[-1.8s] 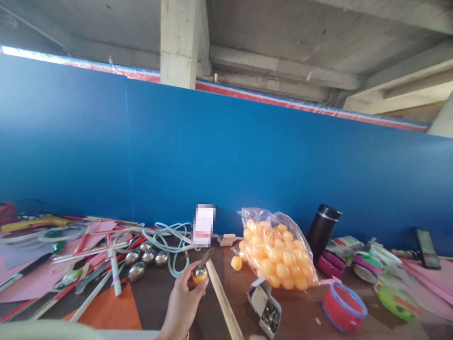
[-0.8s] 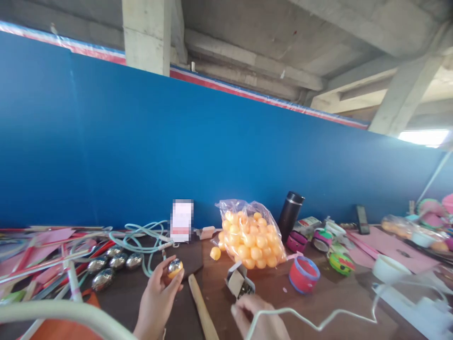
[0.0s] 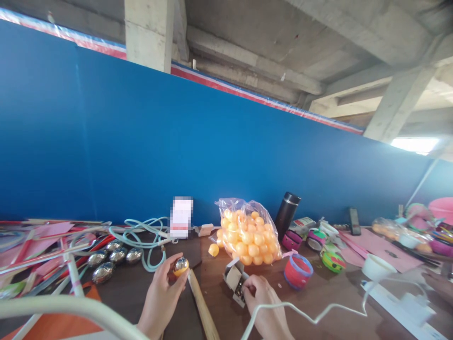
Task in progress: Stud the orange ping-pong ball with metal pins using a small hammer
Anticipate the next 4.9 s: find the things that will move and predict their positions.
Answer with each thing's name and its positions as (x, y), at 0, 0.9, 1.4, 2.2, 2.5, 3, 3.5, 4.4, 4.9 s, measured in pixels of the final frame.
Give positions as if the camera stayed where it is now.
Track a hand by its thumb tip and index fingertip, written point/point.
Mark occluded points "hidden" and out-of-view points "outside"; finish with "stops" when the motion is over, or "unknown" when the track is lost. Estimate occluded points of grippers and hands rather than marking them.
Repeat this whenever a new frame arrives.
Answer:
orange ping-pong ball partly studded with pins: (181, 266) (181, 268) (181, 268) (183, 269) (199, 282) (203, 285) (204, 285) (210, 293) (210, 295)
small metal pin: hidden hidden (242, 278) (240, 277) (234, 283) (224, 291) (219, 291) (215, 300) (215, 302)
left hand: (187, 270)/(182, 256) (188, 271)/(183, 257) (188, 272)/(183, 257) (189, 272)/(185, 257) (205, 287)/(202, 269) (210, 294)/(208, 274) (209, 289)/(209, 276) (213, 306)/(214, 282) (213, 307)/(215, 282)
right hand: (251, 287)/(247, 292) (250, 286)/(247, 289) (249, 286)/(243, 282) (240, 273)/(241, 282) (235, 281)/(232, 281) (226, 292)/(224, 294) (224, 291)/(221, 294) (216, 301)/(217, 303) (218, 300)/(218, 304)

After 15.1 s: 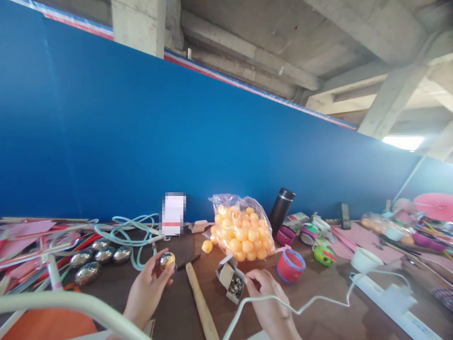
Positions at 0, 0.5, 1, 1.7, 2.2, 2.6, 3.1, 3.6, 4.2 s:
orange ping-pong ball partly studded with pins: (168, 261) (169, 262) (179, 268) (196, 282) (201, 291) (201, 293) (201, 293) (203, 294) (203, 296)
small metal pin: hidden hidden (236, 273) (234, 274) (217, 291) (215, 293) (213, 293) (208, 301) (209, 301)
left hand: (173, 263)/(168, 250) (175, 263)/(171, 251) (184, 274)/(181, 255) (203, 289)/(201, 268) (207, 301)/(206, 278) (208, 305)/(207, 280) (208, 305)/(206, 280) (209, 309)/(207, 280) (209, 311)/(209, 282)
right hand: (251, 279)/(248, 283) (246, 281)/(244, 288) (236, 269)/(237, 279) (235, 273)/(235, 284) (219, 291)/(218, 291) (218, 293)/(218, 295) (218, 294)/(219, 297) (210, 301)/(212, 300) (212, 298)/(213, 301)

